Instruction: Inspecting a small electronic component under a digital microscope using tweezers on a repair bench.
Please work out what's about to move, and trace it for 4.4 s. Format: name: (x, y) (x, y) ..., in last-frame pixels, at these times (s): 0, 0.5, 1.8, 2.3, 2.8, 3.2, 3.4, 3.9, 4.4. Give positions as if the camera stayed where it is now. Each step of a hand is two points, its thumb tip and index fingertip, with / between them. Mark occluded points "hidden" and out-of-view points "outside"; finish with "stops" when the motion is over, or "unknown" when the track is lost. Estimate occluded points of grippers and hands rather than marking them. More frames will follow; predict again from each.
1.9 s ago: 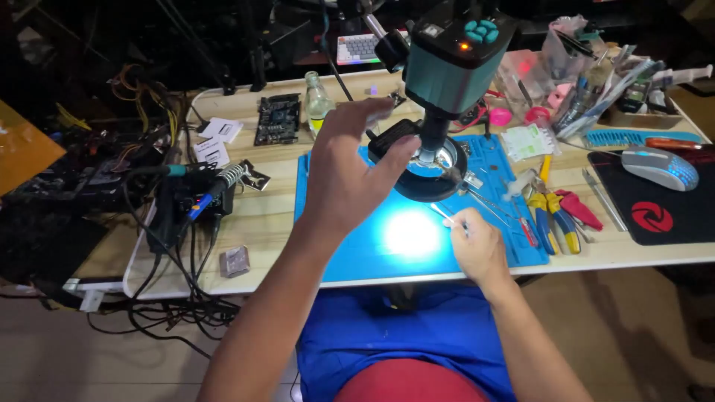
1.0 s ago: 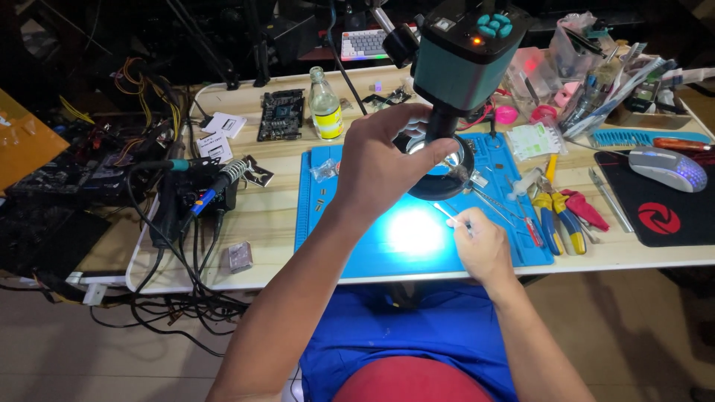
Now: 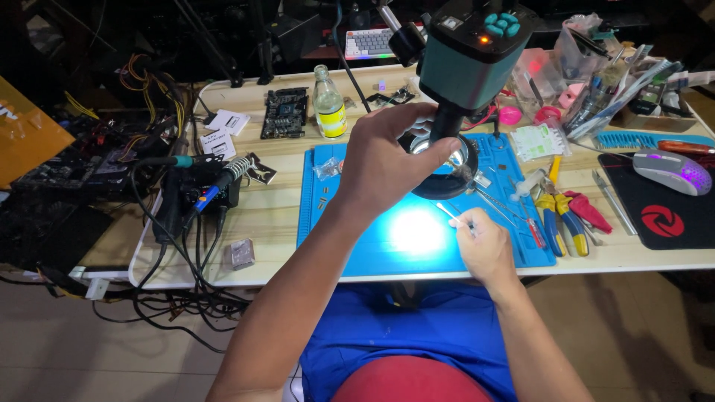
white cotton swab: (448, 212) (443, 216) (433, 226) stops
left hand: (452, 143)/(444, 119) (363, 178)/(357, 178) (403, 226)/(401, 226) (403, 225)/(405, 225) (396, 221)/(400, 225) stops
right hand: (460, 226)/(456, 224) (457, 226)/(454, 224) (439, 229)/(448, 238) (435, 228)/(443, 235) (436, 230)/(444, 238) stops

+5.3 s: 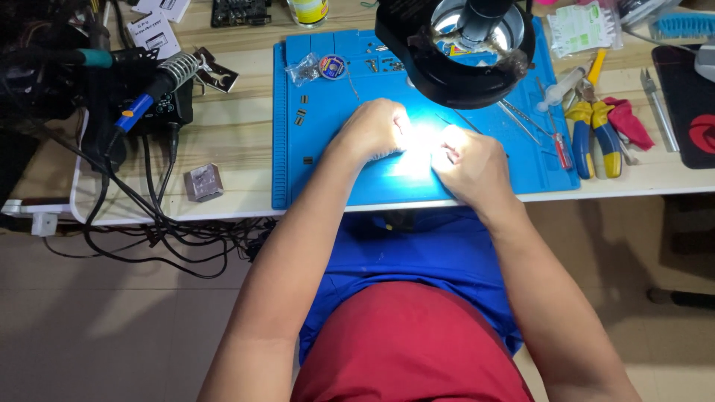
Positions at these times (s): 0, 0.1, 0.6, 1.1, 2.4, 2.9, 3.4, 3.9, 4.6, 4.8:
right hand: (442, 150)/(452, 159) (440, 146)/(451, 154) (439, 149)/(453, 162) (447, 140)/(458, 148) (441, 149)/(452, 158) (435, 152)/(445, 158) (440, 147)/(451, 156) (452, 153)/(450, 159) (438, 151)/(442, 150) (438, 153)/(441, 150)

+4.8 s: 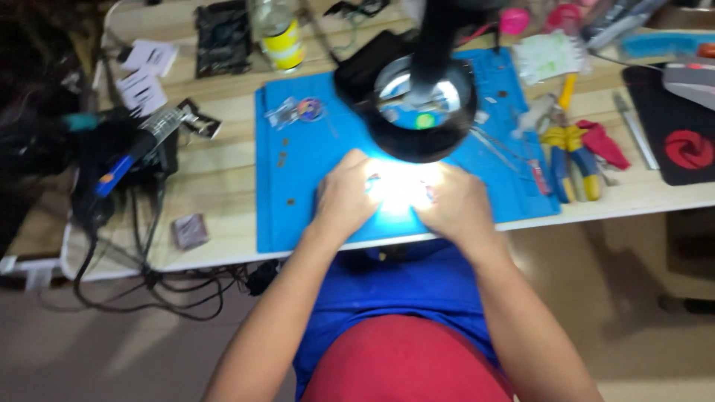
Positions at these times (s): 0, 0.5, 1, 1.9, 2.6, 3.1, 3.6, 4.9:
white cotton swab: (413, 184) hidden hidden hidden (427, 178) (416, 178) (411, 177) (402, 180)
left hand: (379, 185)/(381, 174) (392, 166)/(379, 173) (386, 174)/(368, 188) (380, 195)/(377, 186) (381, 184)/(378, 175) (370, 187)/(367, 186) (368, 187)/(367, 185) (382, 183)/(380, 183)
right hand: (418, 188)/(422, 185) (427, 186)/(441, 195) (431, 185)/(443, 194) (435, 185)/(442, 194) (435, 186)/(435, 188) (432, 182)/(427, 179) (432, 183)/(427, 187) (405, 179)/(411, 180)

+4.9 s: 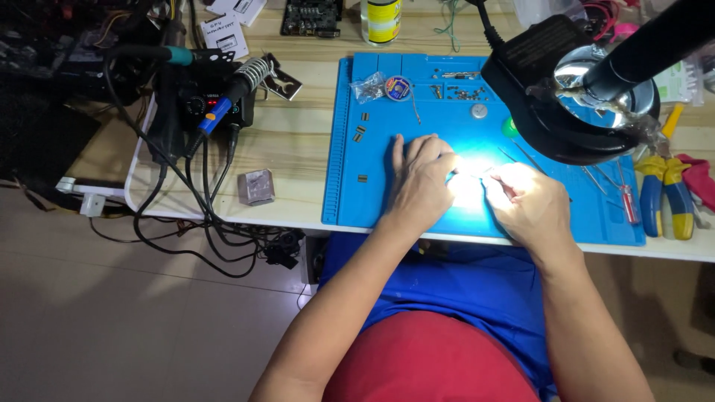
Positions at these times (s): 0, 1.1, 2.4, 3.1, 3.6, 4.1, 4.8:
small silver metal clamp: (566, 116) (566, 116) (566, 116) (573, 122) (574, 69) (512, 45) (509, 47)
left hand: (454, 177)/(453, 176) (507, 89)/(507, 81) (530, 72)/(535, 69) (569, 111)/(591, 116) (570, 70)/(574, 66) (515, 51)/(517, 44) (540, 57)/(566, 54)
right hand: (485, 177)/(490, 180) (493, 188)/(505, 194) (513, 192)/(517, 203) (513, 193)/(518, 200) (518, 187)/(528, 201) (507, 194)/(516, 199) (507, 193)/(519, 199)

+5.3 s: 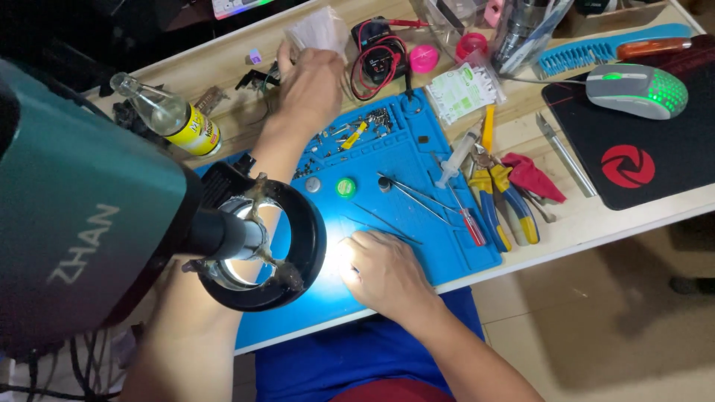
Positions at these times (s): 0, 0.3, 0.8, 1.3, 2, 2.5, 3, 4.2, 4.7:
white cotton swab: hidden hidden (330, 255) (331, 256) (333, 253) (336, 253) (338, 252) (341, 249) (345, 254)
clear plastic zip bag: (318, 33) (311, 26) outside outside hidden hidden hidden hidden hidden
small clear bag of metal parts: hidden hidden hidden hidden hidden hidden (207, 199) (232, 171) hidden
left hand: (333, 89)/(344, 69) (303, 38)/(310, 40) outside outside (454, 133)/(465, 134) (337, 135)/(357, 123) (219, 214)/(213, 189) (211, 166)/(219, 162) (323, 151)/(332, 136)
right hand: (355, 265)/(354, 265) (355, 262)/(356, 266) (354, 270)/(354, 264) (347, 260)/(356, 266) (346, 256)/(358, 265) (357, 257)/(366, 265) (352, 255)/(355, 253) stops

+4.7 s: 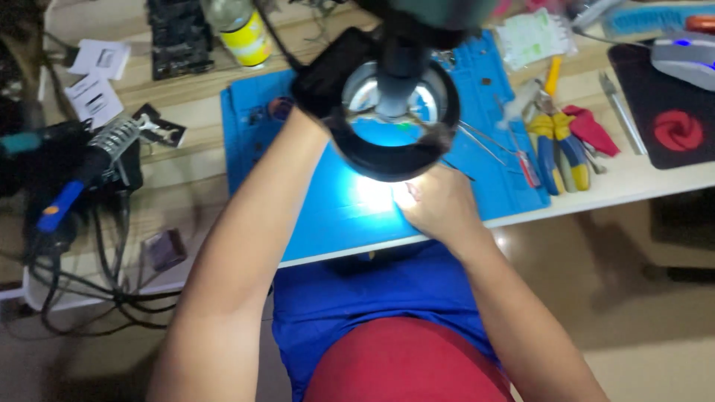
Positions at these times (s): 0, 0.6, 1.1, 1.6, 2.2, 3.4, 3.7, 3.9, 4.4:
white cotton swab: (395, 182) (403, 176) (386, 178) (383, 178) (383, 176) (378, 176) stops
left hand: (391, 71)/(403, 55) (355, 158)/(361, 151) (362, 185)/(360, 177) (357, 187)/(355, 175) (383, 219)/(364, 196) (379, 218)/(363, 196) (379, 217)/(363, 197) (379, 218)/(363, 198) (369, 202)/(356, 202)
right hand: (404, 181)/(416, 195) (404, 181)/(419, 192) (389, 181)/(400, 184) (396, 174)/(408, 190) (390, 176)/(404, 188) (383, 173)/(395, 184) (385, 175)/(396, 183) (387, 172)/(395, 179) (395, 173)/(409, 188)

